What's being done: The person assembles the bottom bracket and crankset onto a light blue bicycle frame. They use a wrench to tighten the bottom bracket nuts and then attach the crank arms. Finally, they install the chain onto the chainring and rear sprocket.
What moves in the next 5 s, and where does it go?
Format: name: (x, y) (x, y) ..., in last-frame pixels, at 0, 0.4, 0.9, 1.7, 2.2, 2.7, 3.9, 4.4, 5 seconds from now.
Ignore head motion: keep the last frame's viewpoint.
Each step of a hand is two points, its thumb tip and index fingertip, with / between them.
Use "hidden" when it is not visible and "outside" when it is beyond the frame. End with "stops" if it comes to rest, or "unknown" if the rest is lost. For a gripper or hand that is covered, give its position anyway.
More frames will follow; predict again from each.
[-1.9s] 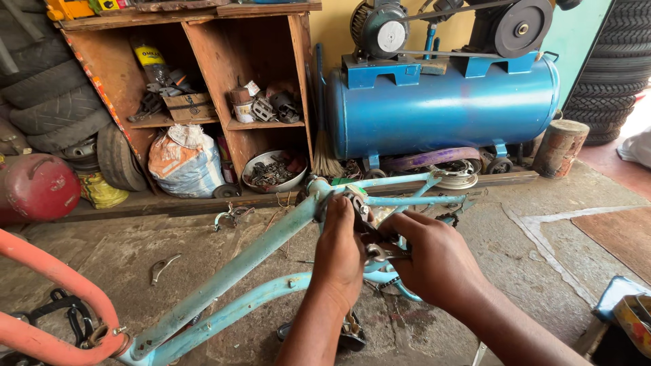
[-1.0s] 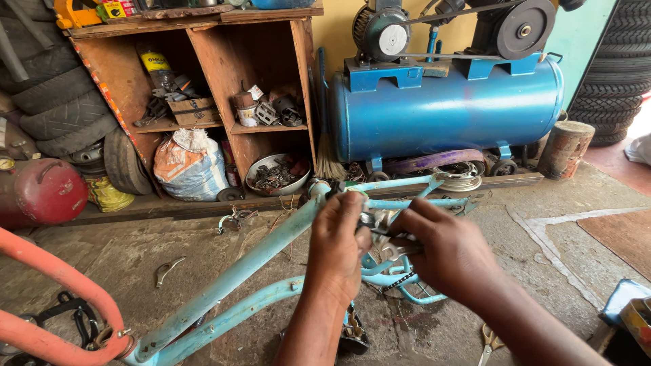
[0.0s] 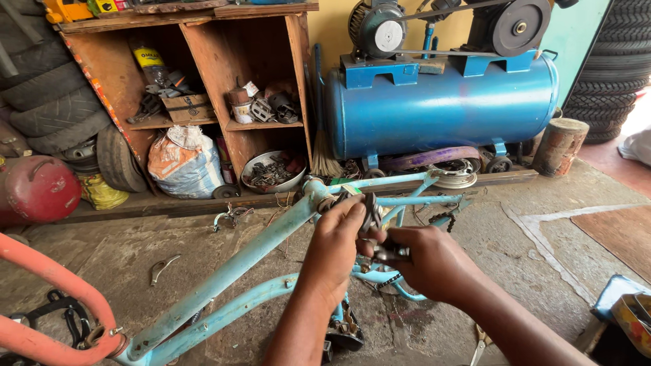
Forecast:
silver open-ended wrench: (393, 252) (399, 204) (364, 217) (320, 239) (298, 253) (270, 271) (338, 319) hidden hidden
black and silver brake caliper: (368, 213) (364, 201) (327, 229) (281, 243) (260, 258) (226, 273) (284, 329) (316, 304) (332, 321)
left hand: (355, 203)/(366, 201) (325, 214)/(349, 213) (318, 223)/(327, 223) (274, 243)/(286, 254) (254, 254)/(264, 267) (220, 266)/(233, 282) (274, 303)/(292, 315) (282, 299)/(299, 288) (312, 333)/(325, 332)
right hand: (385, 258)/(388, 250) (382, 213)/(372, 224) (350, 211)/(355, 251) (302, 240)/(301, 263) (270, 257)/(283, 277) (237, 284)/(246, 279) (301, 324)/(308, 328) (338, 297)/(339, 323) (346, 314)/(350, 325)

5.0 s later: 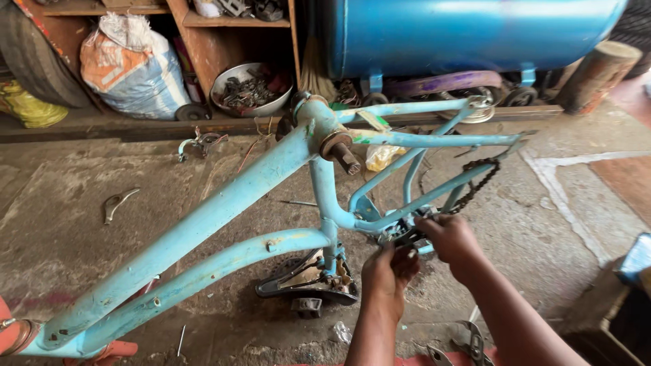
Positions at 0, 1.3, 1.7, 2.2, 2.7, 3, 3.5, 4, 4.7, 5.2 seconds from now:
silver open-ended wrench: hidden (439, 302) (433, 236) (396, 201) (398, 207) (401, 211) (407, 219) (414, 227) (385, 265) (385, 265)
black and silver brake caliper: (405, 232) (394, 236) (392, 235) (390, 242) (393, 245) (395, 246) (396, 250) (400, 253) (398, 252) hidden
left hand: (387, 243)/(401, 243) (383, 240)/(382, 228) (379, 233)/(381, 220) (383, 236)/(382, 221) (383, 239)/(380, 222) (384, 241)/(380, 223) (384, 246)/(382, 227) (387, 245)/(388, 230) (385, 247)/(387, 236) (386, 246)/(389, 238)
right hand: (420, 224)/(422, 236) (426, 282)/(423, 287) (417, 223)/(411, 218) (380, 214)/(381, 212) (382, 218)/(382, 213) (373, 217)/(378, 206) (372, 224)/(371, 216) (394, 231)/(397, 234) (395, 211)/(392, 203) (372, 233)/(366, 225)

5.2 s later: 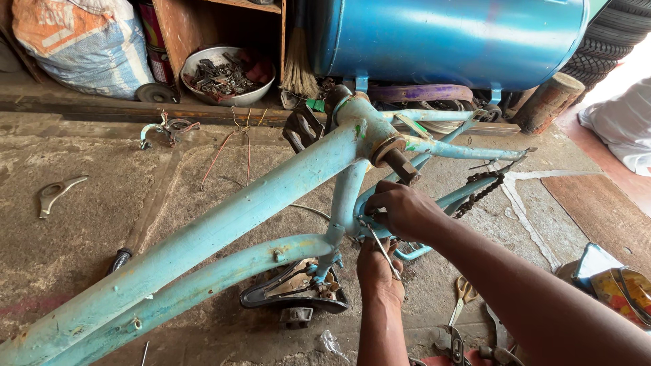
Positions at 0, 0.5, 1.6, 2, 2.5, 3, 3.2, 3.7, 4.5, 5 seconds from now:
silver open-ended wrench: (382, 249) (382, 249) (382, 249) (382, 249) (382, 249) (382, 249) (382, 249) (382, 249) (410, 246) (388, 239)
black and silver brake caliper: hidden hidden hidden hidden hidden hidden hidden hidden (398, 186) (413, 193)
left hand: (383, 232)/(384, 224) (385, 231)/(386, 227) (384, 235)/(386, 231) (385, 235)/(386, 230) (386, 234)/(387, 230) (387, 234)/(388, 229) (386, 234)/(388, 230) (387, 234)/(388, 228) (309, 152)/(321, 160) (386, 197)/(390, 182)
right hand: (374, 218)/(367, 211) (373, 216)/(365, 213) (370, 220)/(361, 209) (371, 217)/(368, 208) (373, 214)/(367, 209) (373, 215)/(368, 210) (372, 214)/(370, 208) (386, 205)/(392, 202) (416, 264)/(404, 265) (394, 251)/(387, 258)

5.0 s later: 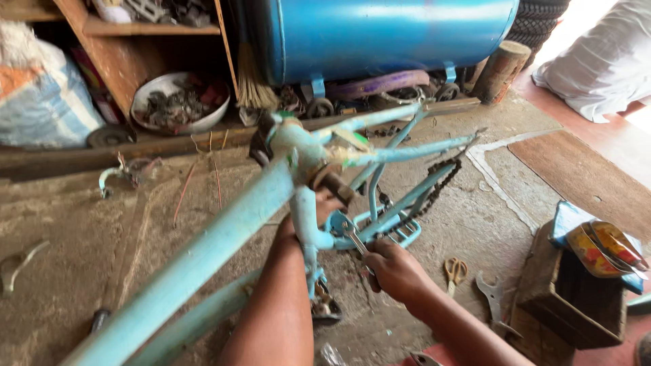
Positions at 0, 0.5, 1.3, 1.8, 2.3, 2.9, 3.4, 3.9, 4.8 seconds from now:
silver open-ended wrench: (359, 245) (345, 255) (356, 245) (337, 254) (341, 248) (338, 249) (362, 241) (339, 248) (346, 251)
black and silver brake caliper: (376, 195) (372, 206) (375, 206) (377, 207) stops
left hand: (352, 203)/(354, 186) (343, 187)/(344, 187) (348, 206)/(342, 189) (345, 207)/(344, 198) (354, 201)/(349, 187) (352, 200)/(351, 193) (353, 201)/(351, 194) (351, 200)/(352, 196) (349, 203)/(342, 196)
right hand: (367, 255)/(363, 263) (341, 263)/(335, 271) (362, 256)/(359, 262) (330, 263)/(329, 273) (337, 256)/(336, 263) (334, 253)/(331, 263) (368, 247)/(372, 255) (331, 255)/(331, 267) (340, 264)/(339, 275)

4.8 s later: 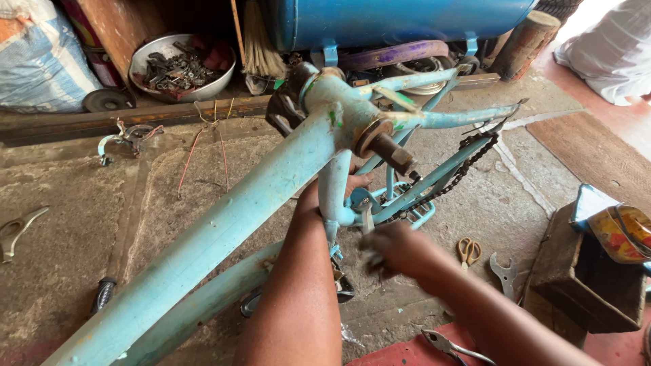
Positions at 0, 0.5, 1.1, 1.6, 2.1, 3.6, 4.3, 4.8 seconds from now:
silver open-ended wrench: (367, 228) (359, 229) (364, 229) (357, 227) (383, 217) (357, 227) (384, 216) (385, 218)
left hand: (369, 177)/(360, 170) (371, 175)/(361, 174) (374, 177)/(368, 183) (371, 174)/(363, 170) (373, 174)/(366, 187) (369, 167)/(370, 171) (371, 168)/(373, 159) (373, 166)/(378, 164)
right hand: (361, 241)/(358, 252) (350, 236)/(346, 249) (361, 239)/(356, 248) (348, 236)/(345, 249) (392, 224)/(391, 236) (352, 230)/(350, 249) (391, 221)/(396, 234) (397, 224)/(398, 235)

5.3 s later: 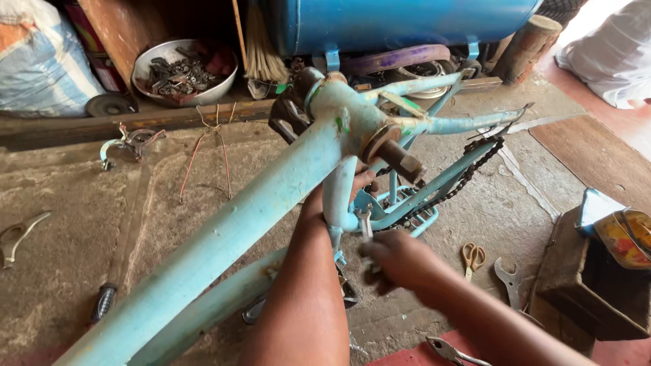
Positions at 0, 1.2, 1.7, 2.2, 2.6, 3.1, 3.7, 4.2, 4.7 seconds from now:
silver open-ended wrench: (367, 236) (360, 231) (387, 222) (386, 224) (361, 234) (365, 231) (369, 237) (365, 232) (379, 238)
right hand: (364, 245)/(361, 255) (358, 232)/(349, 246) (393, 227)/(401, 234) (395, 234)/(390, 248) (358, 243)/(350, 258) (361, 238)/(350, 255) (368, 251)/(371, 279) (360, 244)/(357, 271) (378, 256)/(371, 268)

